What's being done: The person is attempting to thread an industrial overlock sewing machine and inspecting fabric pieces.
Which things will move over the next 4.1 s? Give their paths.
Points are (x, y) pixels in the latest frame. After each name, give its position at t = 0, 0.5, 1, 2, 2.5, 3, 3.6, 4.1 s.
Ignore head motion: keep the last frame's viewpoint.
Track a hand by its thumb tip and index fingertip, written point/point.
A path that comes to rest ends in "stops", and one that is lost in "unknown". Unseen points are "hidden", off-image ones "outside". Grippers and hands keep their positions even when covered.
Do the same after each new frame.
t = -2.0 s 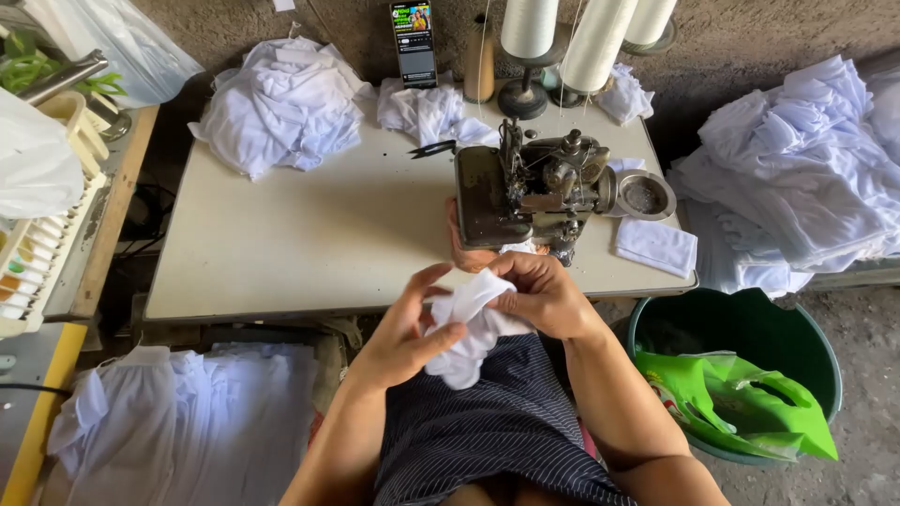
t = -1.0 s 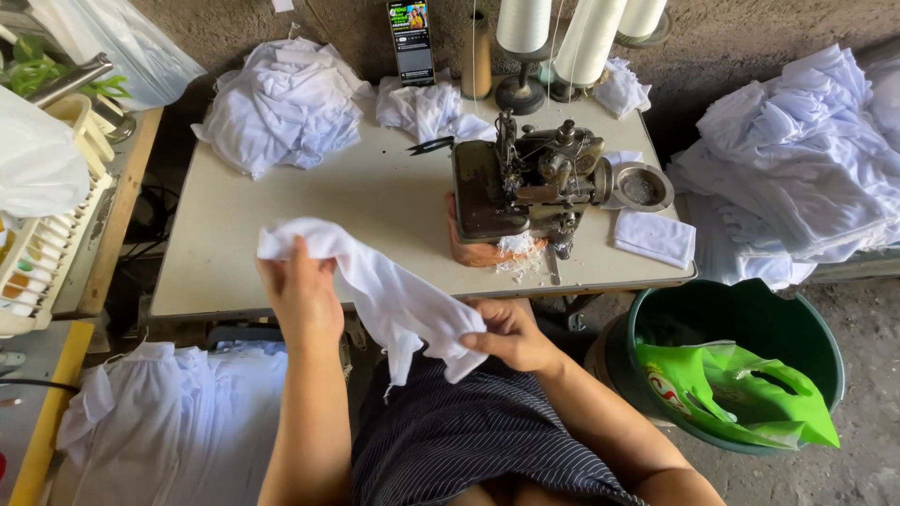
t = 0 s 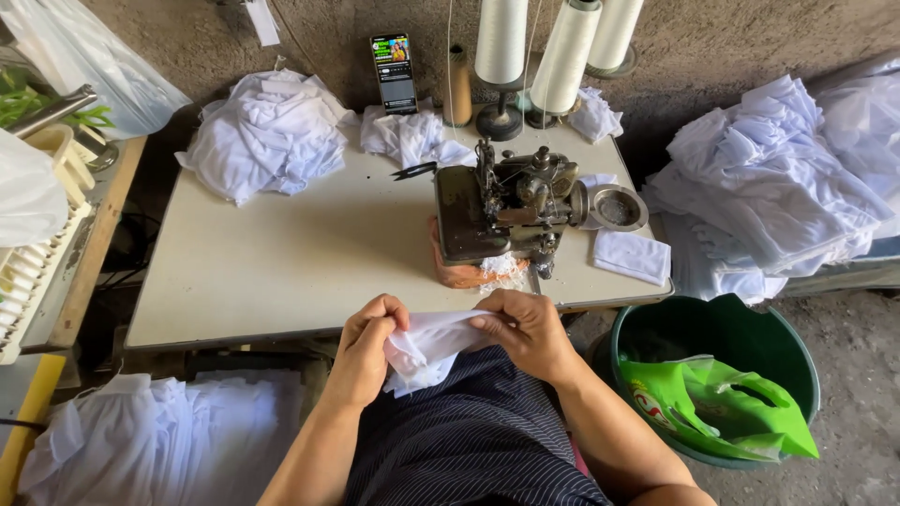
white fabric piece: (433, 344) (478, 359) (445, 349) (483, 312) (467, 345) (451, 348) (440, 318) (434, 324)
left hand: (387, 325)/(399, 336) (403, 325)/(418, 314) (394, 316)/(393, 308) (510, 401)/(516, 363) (476, 307)/(461, 300) (460, 305)/(433, 295) (450, 266)/(450, 265) (448, 252)/(452, 255)
right hand: (474, 326)/(468, 319) (510, 351)/(506, 331) (530, 317)/(534, 312) (480, 285)/(486, 282) (468, 280)/(472, 280) (456, 287)/(456, 288) (457, 330)/(466, 324) (447, 321)/(451, 318)

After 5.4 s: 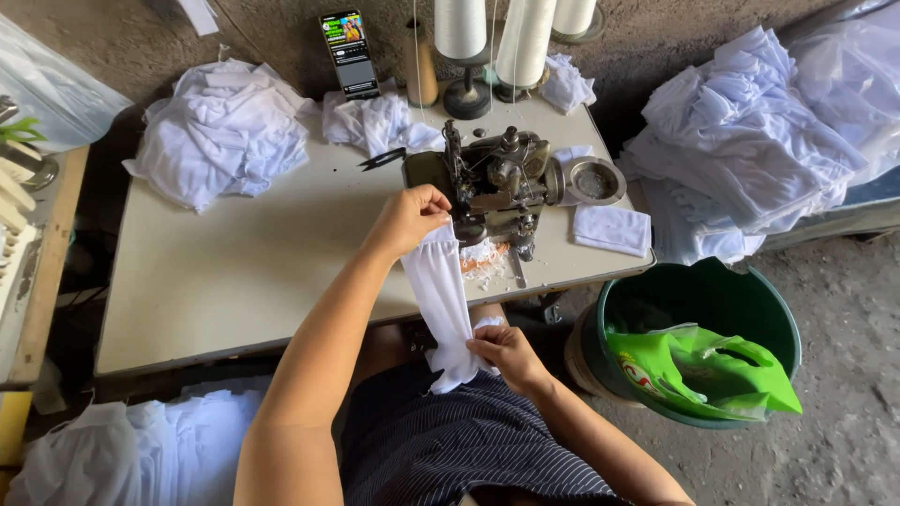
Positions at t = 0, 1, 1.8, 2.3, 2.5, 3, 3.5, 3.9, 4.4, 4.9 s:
white fabric piece: (443, 302) (461, 309) (462, 309) (453, 295) (451, 290) (449, 269) (445, 253) (439, 234) (440, 256) (445, 244)
left hand: (447, 221)/(448, 210) (463, 239)/(466, 219) (468, 236)/(468, 219) (465, 237)/(462, 222) (463, 238)/(461, 226) (464, 239)/(441, 204) (461, 231)/(428, 174) (450, 246)/(422, 231) (410, 329)/(403, 337) (486, 337)/(480, 331)
right hand: (466, 344)/(467, 343) (484, 339)/(485, 342) (480, 335)/(484, 336) (469, 310)/(472, 312) (468, 294)/(471, 297) (464, 261)/(464, 263) (470, 264)/(470, 270) (453, 306)/(464, 295) (499, 328)/(505, 323) (493, 333)/(501, 335)

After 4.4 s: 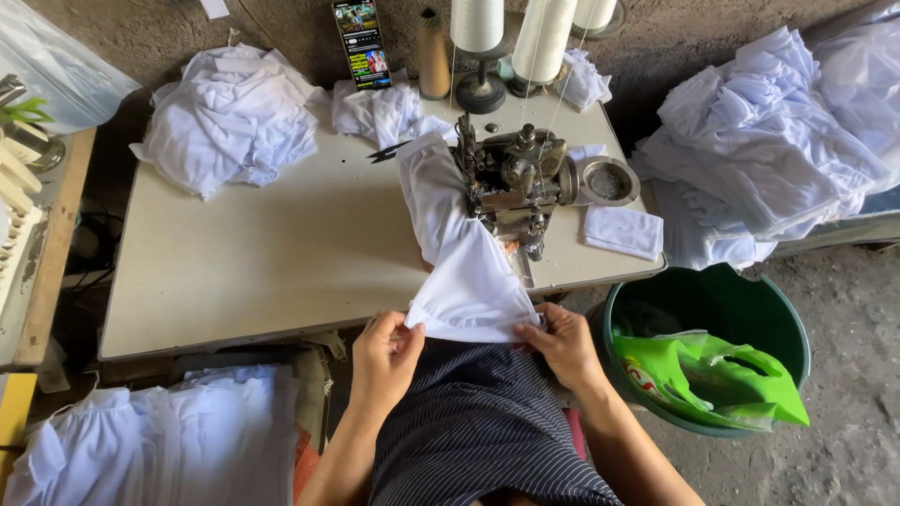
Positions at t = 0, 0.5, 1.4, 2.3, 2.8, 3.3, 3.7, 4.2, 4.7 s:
left hand: (420, 326)/(412, 334) (499, 339)/(494, 333) (507, 338)/(507, 337) (468, 271)/(471, 286) (394, 206)/(357, 191) (435, 148)/(424, 148) (419, 244)/(384, 237) (409, 241)/(411, 252) (482, 255)/(475, 234)
right hand: (510, 329)/(516, 323) (507, 334)/(514, 337) (519, 333)/(520, 333) (538, 308)/(547, 311) (497, 344)/(498, 339) (504, 350)/(505, 344) (505, 351)/(504, 348) (543, 336)/(545, 327) (533, 346)/(534, 337)

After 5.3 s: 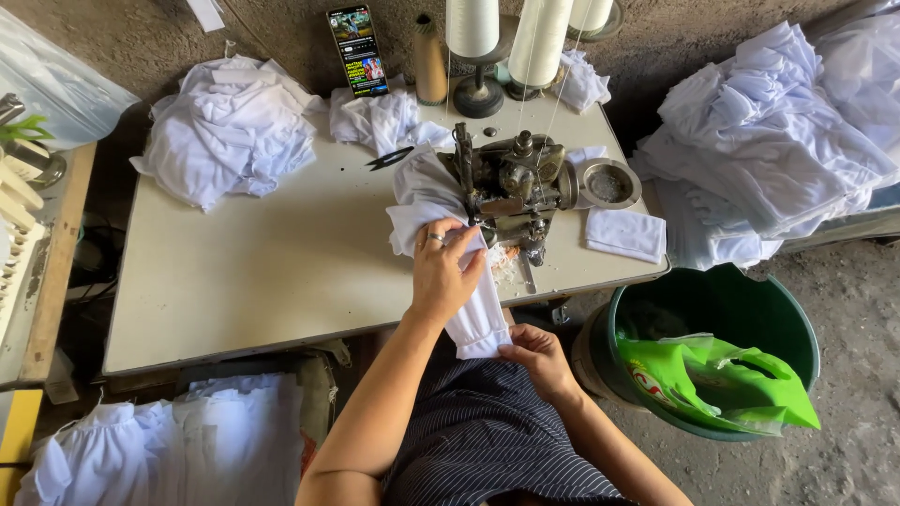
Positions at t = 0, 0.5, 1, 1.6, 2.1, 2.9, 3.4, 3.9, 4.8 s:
white fabric piece: (447, 242) (437, 226) (448, 237) (440, 223) (414, 205) (399, 197) (362, 231) (382, 207) (409, 148)
left hand: (483, 250)/(477, 228) (482, 253)/(481, 239) (452, 209)/(450, 204) (434, 167)/(410, 148) (458, 238)/(454, 227) (393, 185)/(392, 184) (329, 265)/(316, 253) (372, 131)/(364, 150) (402, 95)/(412, 110)
right hand: (494, 348)/(497, 337) (477, 328)/(481, 322) (477, 295)/(482, 294) (470, 257)/(485, 262) (466, 263)/(466, 248) (486, 307)/(493, 270) (519, 325)/(520, 305) (535, 331)/(534, 318) (532, 327)/(524, 316)

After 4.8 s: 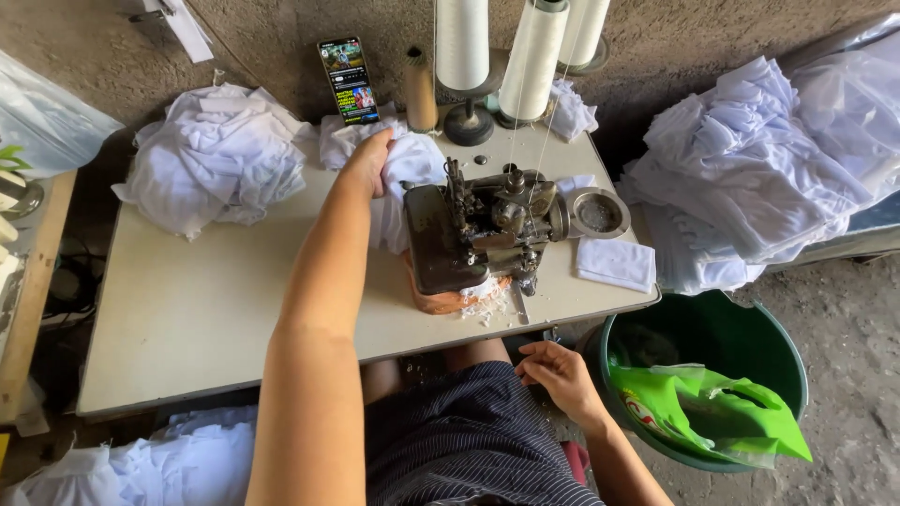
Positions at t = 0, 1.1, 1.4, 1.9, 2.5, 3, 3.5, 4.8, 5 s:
white fabric piece: (401, 183) (282, 330) stops
white thread strand: hidden hidden hidden hidden (491, 191) (471, 188) (333, 264) (438, 333) (432, 348)
left hand: (393, 128)/(403, 143) (378, 383)/(359, 363) (404, 404)/(407, 394) (465, 256)/(460, 244) (487, 206)/(483, 196) (437, 179)/(439, 189) outside (422, 393)/(425, 390) (420, 416)/(422, 409)
right hand: (525, 364)/(518, 352) (527, 310)/(528, 298) (545, 229)/(553, 216) (517, 194)/(508, 176) (508, 201)/(509, 187) (508, 219)/(500, 170) (513, 205)/(508, 178) (518, 315)/(521, 305) (507, 303)/(514, 291)

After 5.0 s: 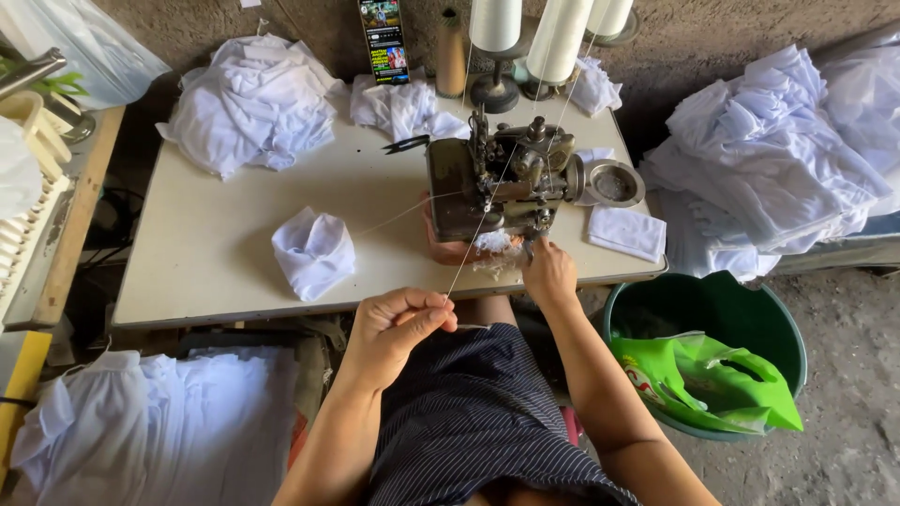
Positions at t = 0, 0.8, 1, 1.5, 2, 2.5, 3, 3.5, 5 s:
metal tweezers: (529, 250) (552, 262) (557, 268) (569, 253) (599, 229) (543, 233) (563, 234) (575, 234) (530, 162)
white thread strand: (465, 256) (452, 290) (480, 275) (487, 263) (503, 213) (509, 213) (509, 218) (520, 205) (507, 155)
left hand: (450, 314)/(451, 310) (426, 347)/(428, 349) (449, 350)/(452, 350) (468, 334)/(473, 327) (508, 282)/(501, 234) (515, 288)/(509, 232) (534, 429)/(526, 427) (535, 259)/(544, 244) (494, 162)/(505, 144)
right hand: (526, 260)/(534, 250) (575, 284)/(571, 285) (578, 287)/(582, 295) (579, 255)/(586, 250) (582, 235)/(570, 230) (508, 252)/(510, 252) (528, 262)/(526, 262) (524, 261)/(531, 266) (516, 166)/(515, 165)

